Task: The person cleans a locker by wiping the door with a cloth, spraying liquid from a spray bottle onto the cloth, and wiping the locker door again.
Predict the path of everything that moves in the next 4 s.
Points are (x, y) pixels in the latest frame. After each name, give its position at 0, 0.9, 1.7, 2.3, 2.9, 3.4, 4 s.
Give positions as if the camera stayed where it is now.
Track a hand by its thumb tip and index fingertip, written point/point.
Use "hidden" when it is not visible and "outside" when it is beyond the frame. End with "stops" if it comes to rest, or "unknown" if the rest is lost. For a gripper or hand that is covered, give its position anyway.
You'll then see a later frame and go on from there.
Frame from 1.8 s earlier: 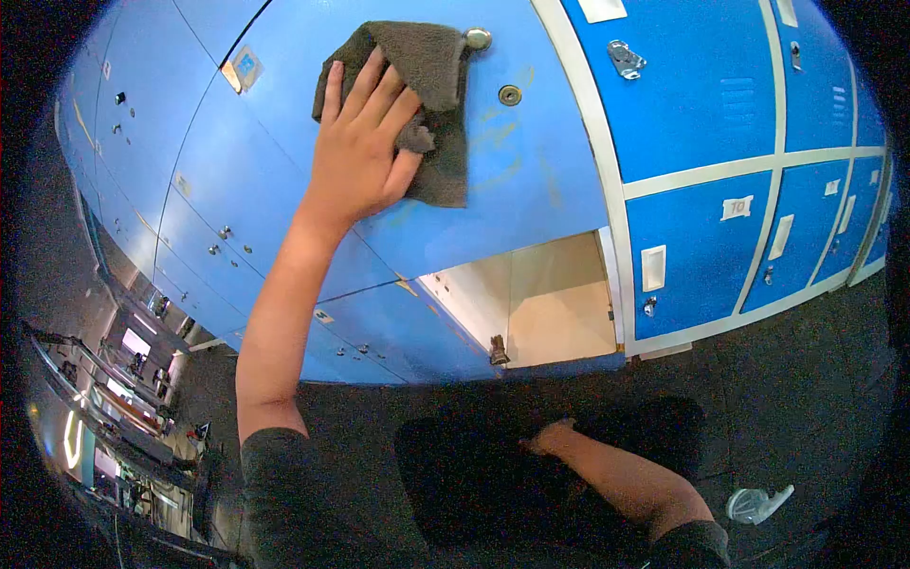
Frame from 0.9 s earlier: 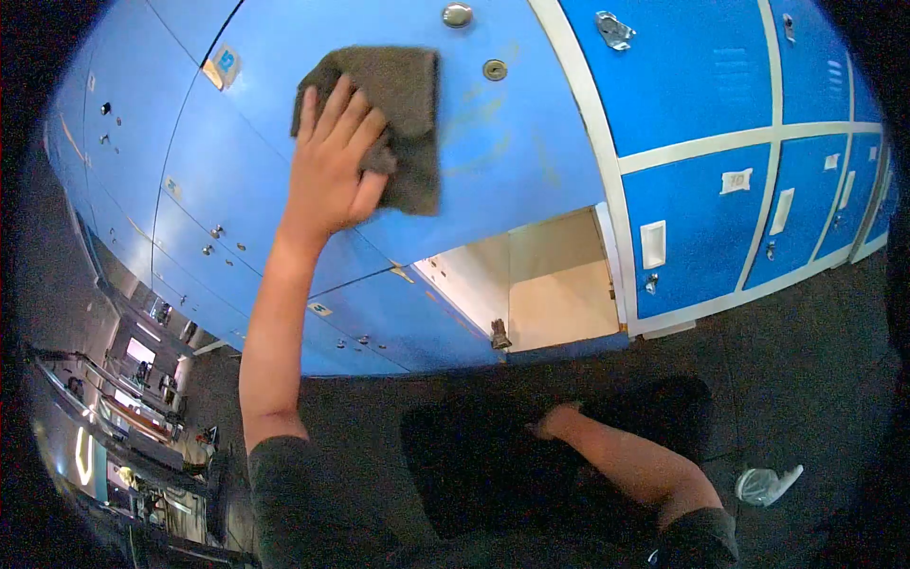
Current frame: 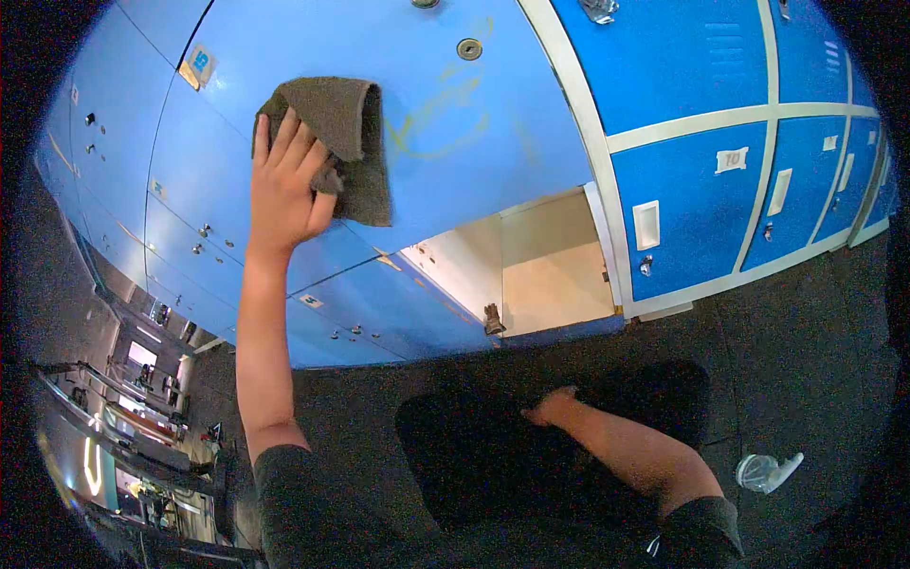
dark olive cloth: (327, 147) (328, 77) (342, 71) (322, 63) (295, 48) (356, 148) (369, 111)
left hand: (329, 179)/(321, 138) (334, 103)/(326, 55) (339, 96)/(339, 44) (330, 92)/(320, 39) (299, 64)/(286, 17) (357, 189)/(356, 143) (372, 158)/(382, 98)

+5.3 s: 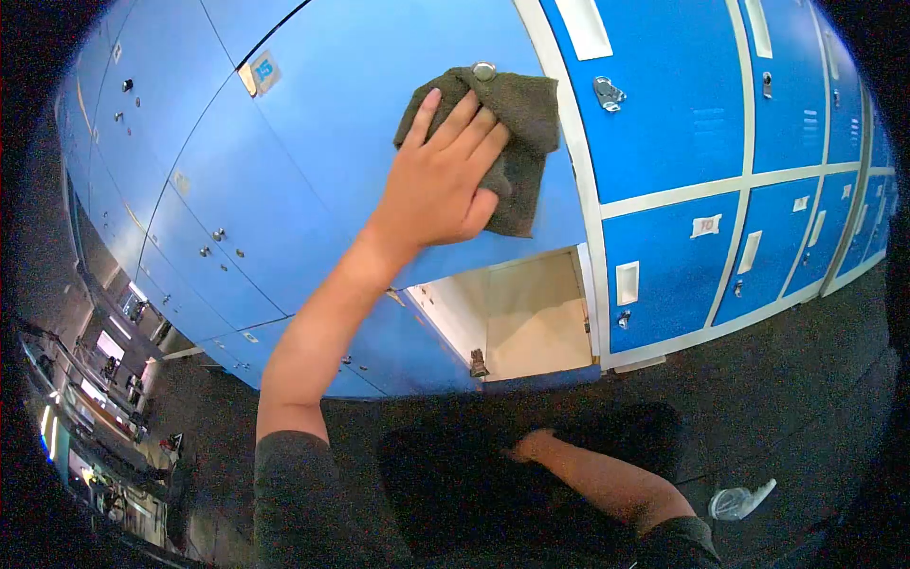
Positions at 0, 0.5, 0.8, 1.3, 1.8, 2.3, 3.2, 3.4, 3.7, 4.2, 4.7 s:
dark olive cloth: (481, 142) (497, 156) (546, 121) (532, 145) (506, 161) (519, 140) (482, 157) (481, 153) (498, 143) (524, 144) (480, 161)
left hand: (484, 185)/(496, 130) (516, 199)/(508, 148) (581, 158)/(558, 105) (551, 184)/(538, 128) (525, 202)/(507, 150) (547, 178)/(529, 125) (491, 195)/(471, 147) (499, 184)/(482, 135) (526, 176)/(497, 116) (555, 178)/(537, 134) (498, 193)/(481, 151)

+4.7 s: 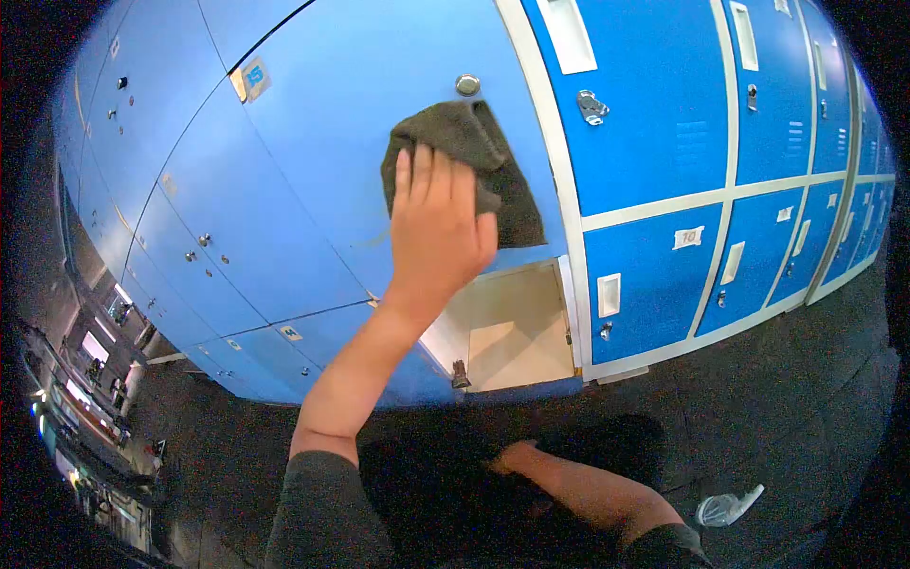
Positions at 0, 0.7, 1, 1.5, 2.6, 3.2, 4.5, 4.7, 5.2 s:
dark olive cloth: (462, 174) (477, 171) (520, 148) (482, 161) (494, 182) (512, 164) (488, 162) (454, 195) (513, 164)
left hand: (479, 206)/(463, 163) (495, 204)/(485, 160) (552, 182)/(538, 136) (500, 196)/(479, 140) (496, 222)/(479, 185) (517, 204)/(500, 161) (512, 193)/(503, 145) (461, 228)/(449, 185) (543, 200)/(533, 150)

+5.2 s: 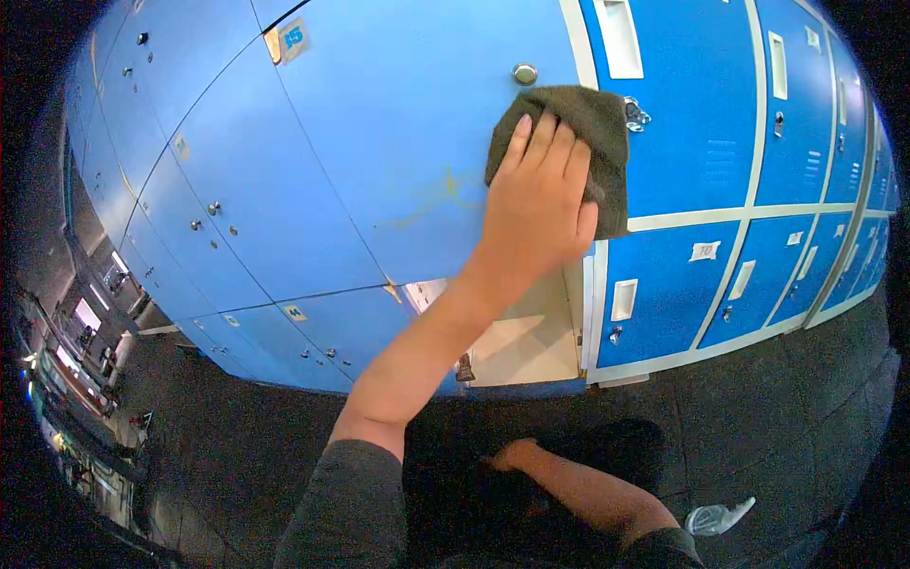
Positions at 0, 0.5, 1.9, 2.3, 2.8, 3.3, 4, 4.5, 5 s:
dark olive cloth: (560, 159) (523, 151) (553, 170) (536, 154) (484, 182) (505, 170) (504, 168) (562, 150) (520, 159)
left hand: (585, 199)/(582, 148) (539, 183)/(527, 137) (561, 199)/(560, 152) (554, 184)/(552, 141) (483, 210)/(480, 166) (504, 201)/(497, 152) (498, 202)/(490, 153) (578, 181)/(575, 130) (528, 196)/(519, 146)

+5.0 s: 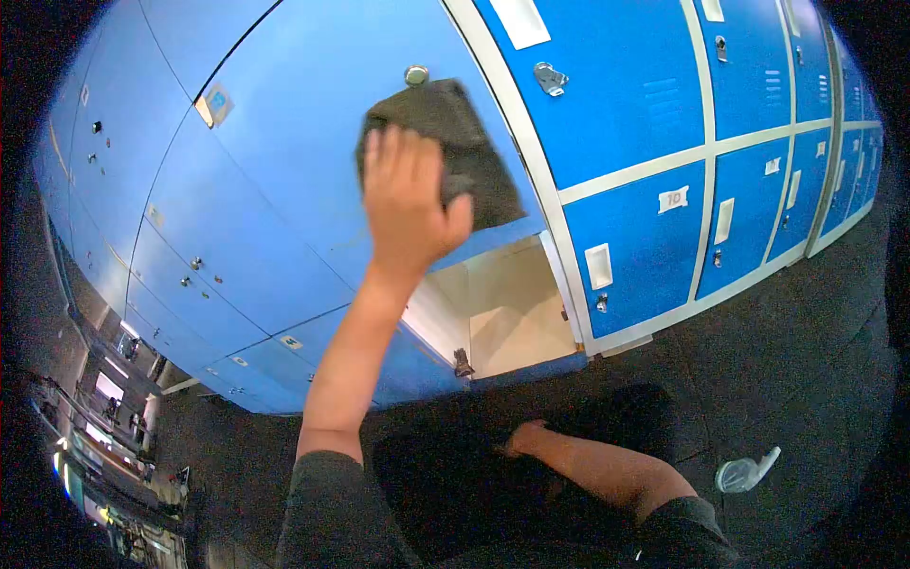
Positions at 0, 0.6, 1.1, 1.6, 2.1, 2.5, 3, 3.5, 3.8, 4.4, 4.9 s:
dark olive cloth: (437, 156) (400, 171) (440, 169) (468, 136) (459, 148) (425, 201) (477, 149) (561, 435) (554, 441) stops
clear spray bottle: (745, 472) (745, 472) (745, 472) (745, 472) (745, 472) (745, 472) (745, 472) (745, 472) (742, 469) (655, 372) (449, 244)
left hand: (454, 189)/(431, 144) (416, 200)/(392, 159) (450, 205)/(424, 160) (494, 172)/(471, 124) (481, 187)/(459, 138) (436, 228)/(410, 190) (486, 155)/(466, 119) (546, 443)/(561, 425) (552, 455)/(564, 436) stops

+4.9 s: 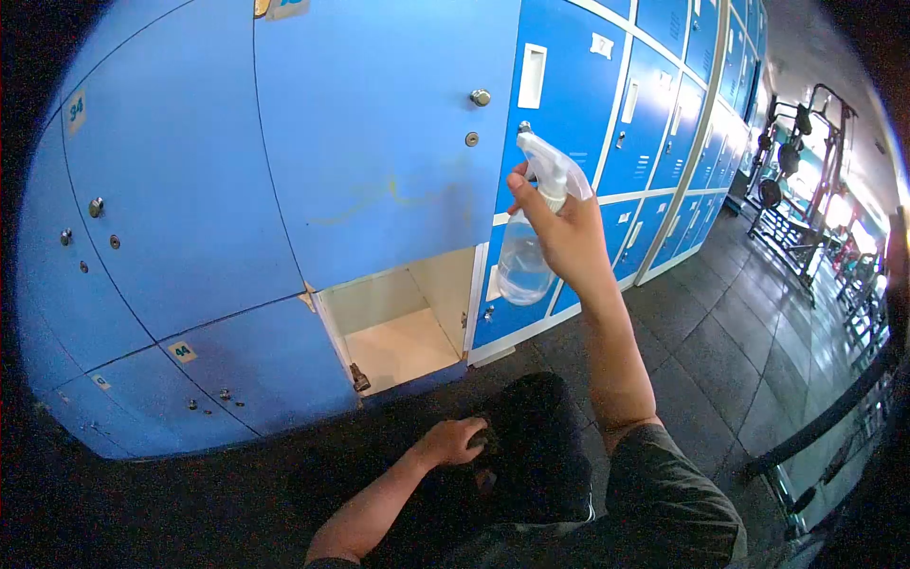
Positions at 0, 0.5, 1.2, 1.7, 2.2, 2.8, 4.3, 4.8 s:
dark olive cloth: (481, 437) (481, 437) (476, 433) (496, 430) (543, 391) (507, 336) (481, 154) (473, 148)
clear spray bottle: (535, 228) (536, 219) (618, 402) (621, 421) stops
left hand: (481, 445)/(484, 425) (481, 445)/(484, 423) (480, 442)/(474, 423) (484, 405)/(482, 412) (524, 388)/(529, 375) (459, 320)/(463, 303) (342, 501)/(460, 525) (420, 427)/(429, 432)
right hand: (514, 180)/(518, 170) (520, 171)/(532, 158) (619, 379)/(629, 372) (616, 419)/(639, 403) (555, 406)/(589, 374) (539, 310)/(561, 312) (488, 96)/(491, 92) (477, 94)/(486, 77)

